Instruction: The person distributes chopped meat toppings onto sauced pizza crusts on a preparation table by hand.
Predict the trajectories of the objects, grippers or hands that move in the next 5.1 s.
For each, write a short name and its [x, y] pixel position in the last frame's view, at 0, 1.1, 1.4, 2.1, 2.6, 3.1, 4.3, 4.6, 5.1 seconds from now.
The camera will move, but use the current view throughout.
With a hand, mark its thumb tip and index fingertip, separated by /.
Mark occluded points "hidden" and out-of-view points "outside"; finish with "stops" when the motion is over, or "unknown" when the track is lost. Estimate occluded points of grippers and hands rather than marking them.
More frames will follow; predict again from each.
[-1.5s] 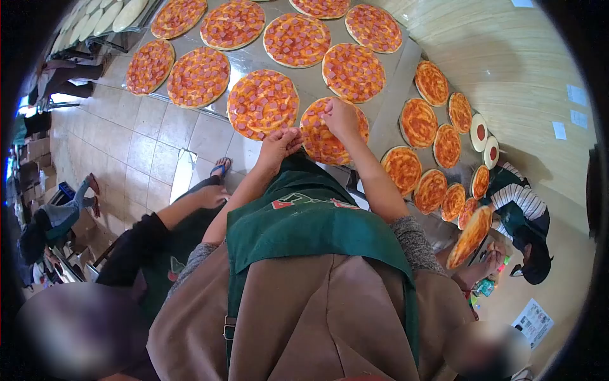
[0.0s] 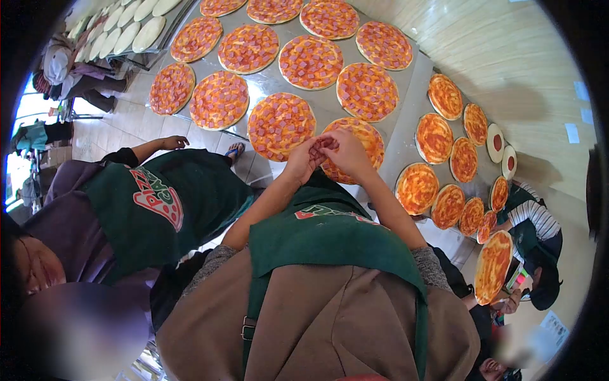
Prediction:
handful of chopped pink meat: [317, 150] [320, 160] [316, 159] [315, 160] [324, 160] [345, 163] [342, 167] [338, 167] [326, 163]
left hand: [312, 139]/[326, 138] [324, 148]/[330, 145] [319, 146]/[325, 144] [317, 147]/[323, 146] [325, 146]/[334, 147] [340, 151]/[353, 155] [339, 152]/[352, 156] [344, 158]/[351, 156] [333, 155]/[335, 151]
right hand: [325, 145]/[325, 138] [362, 134]/[368, 134] [370, 133]/[371, 132] [377, 138]/[381, 138] [375, 152]/[379, 149] [348, 161]/[351, 153] [348, 163]/[353, 158] [351, 162]/[354, 158] [355, 159]/[355, 156]

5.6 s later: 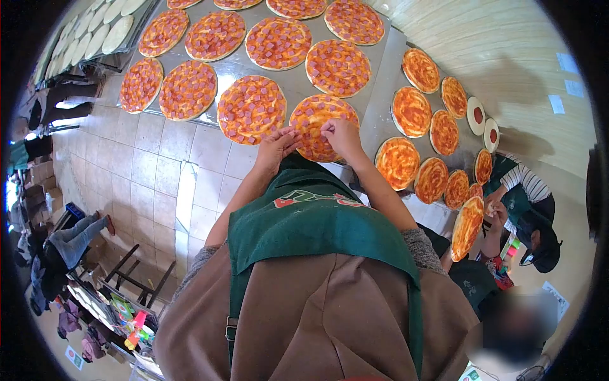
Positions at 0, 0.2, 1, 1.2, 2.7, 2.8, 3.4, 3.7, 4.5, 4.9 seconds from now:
left hand: [290, 132]/[294, 128] [289, 132]/[295, 130] [289, 130]/[295, 126] [285, 128]/[294, 126] [293, 122]/[310, 128] [289, 122]/[307, 127] [281, 118]/[305, 119] [290, 123]/[313, 128] [291, 123]/[305, 116] [293, 123]/[306, 119]
right hand: [322, 134]/[325, 131] [318, 130]/[320, 130] [320, 120]/[322, 117] [320, 117]/[323, 112] [333, 120]/[336, 119] [342, 117]/[344, 117] [308, 130]/[314, 126] [307, 135]/[311, 130] [314, 132]/[316, 128] [346, 130]/[347, 129]

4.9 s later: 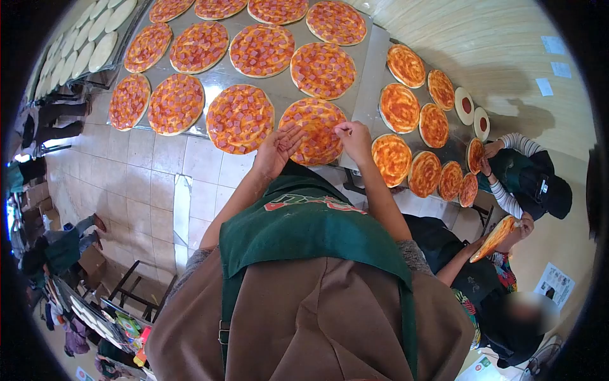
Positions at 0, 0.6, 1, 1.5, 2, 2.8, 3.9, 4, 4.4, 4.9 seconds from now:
handful of chopped pink meat: [285, 144] [287, 145] [296, 148] [284, 150] [273, 151] [276, 139] [275, 157] [275, 155] [281, 143] [289, 93]
left hand: [281, 130]/[294, 124] [273, 124]/[297, 124] [272, 121]/[308, 124] [280, 135]/[292, 133] [267, 131]/[282, 132] [274, 116]/[292, 124] [279, 147]/[282, 143] [279, 143]/[283, 139] [286, 131]/[290, 130] [292, 91]/[302, 84]
right hand: [335, 132]/[336, 130] [325, 134]/[328, 131] [302, 146]/[304, 140] [326, 133]/[328, 130] [323, 125]/[326, 122] [286, 143]/[291, 138] [314, 128]/[318, 127] [317, 126]/[322, 124] [428, 161]/[395, 126] [472, 286]/[484, 254]

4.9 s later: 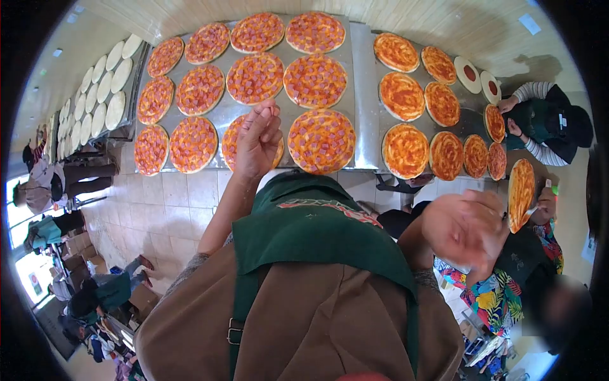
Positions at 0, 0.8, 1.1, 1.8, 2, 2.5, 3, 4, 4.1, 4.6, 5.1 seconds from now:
handful of chopped pink meat: [265, 114] [278, 153] [252, 146] [282, 141] [311, 142] [428, 195] hidden hidden hidden hidden hidden
left hand: [267, 112]/[275, 103] [274, 135]/[288, 136] [239, 130]/[262, 128] [261, 111]/[300, 116] [285, 109]/[323, 116] [336, 110]/[362, 120] [368, 120]/[383, 121] [379, 118]/[387, 121] [381, 118]/[389, 124] unknown
right hand: [480, 262]/[486, 220] [327, 136]/[328, 132] [328, 135]/[328, 134] [284, 146]/[286, 134] [312, 144]/[314, 136] [434, 189]/[429, 189] [424, 164]/[420, 166] [426, 166]/[421, 166] [426, 166]/[421, 166] [426, 166]/[421, 165] [431, 170]/[426, 167]

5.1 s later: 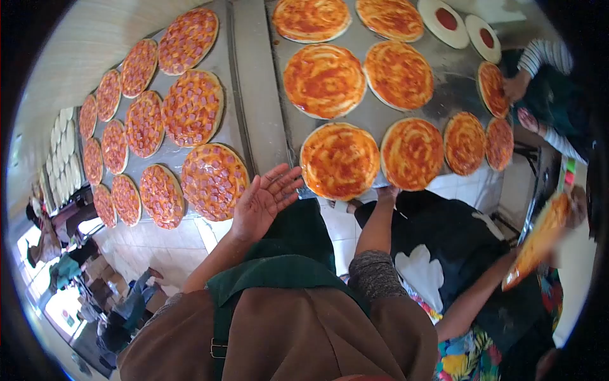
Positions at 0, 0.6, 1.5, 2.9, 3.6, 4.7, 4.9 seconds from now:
handful of chopped pink meat: hidden [336, 210] [282, 140] [264, 126] [266, 125] [263, 131] [261, 133]
left hand: [255, 174]/[287, 166] [321, 178]/[355, 178] [264, 121]/[279, 109] [250, 111]/[262, 103] [259, 105]/[272, 101] [258, 113]/[267, 111] [255, 112]/[266, 111]
right hand: [398, 169]/[391, 167] [354, 204]/[349, 202] [301, 102]/[283, 95] [258, 92]/[259, 86] [269, 105]/[270, 99] [288, 86]/[296, 83] [296, 83]/[300, 80]

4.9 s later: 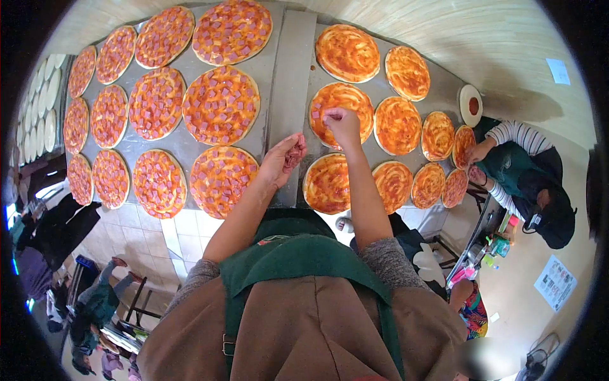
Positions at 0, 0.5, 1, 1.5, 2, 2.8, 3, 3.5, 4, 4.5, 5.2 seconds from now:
handful of chopped pink meat: [294, 155] [295, 159] [297, 159] [298, 160] [301, 162] [303, 162] [304, 164] [306, 166] [311, 165] [322, 171] [319, 173]
left hand: [294, 137]/[301, 138] [294, 142]/[301, 142] [297, 144]/[305, 144] [298, 144]/[305, 143] [303, 145]/[309, 143] [303, 145]/[310, 146] [306, 148]/[312, 148] [308, 148]/[314, 149] [314, 148]/[321, 147] [326, 155]/[331, 155] [324, 152]/[328, 156]
right hand: [325, 116]/[327, 113] [321, 125]/[324, 126] [324, 116]/[321, 113] [326, 119]/[324, 115] [329, 136]/[333, 131] [341, 139]/[343, 135] [341, 142]/[341, 140] [338, 144]/[339, 141] [335, 145]/[340, 143] [332, 162]/[333, 153] [349, 149]/[352, 146]

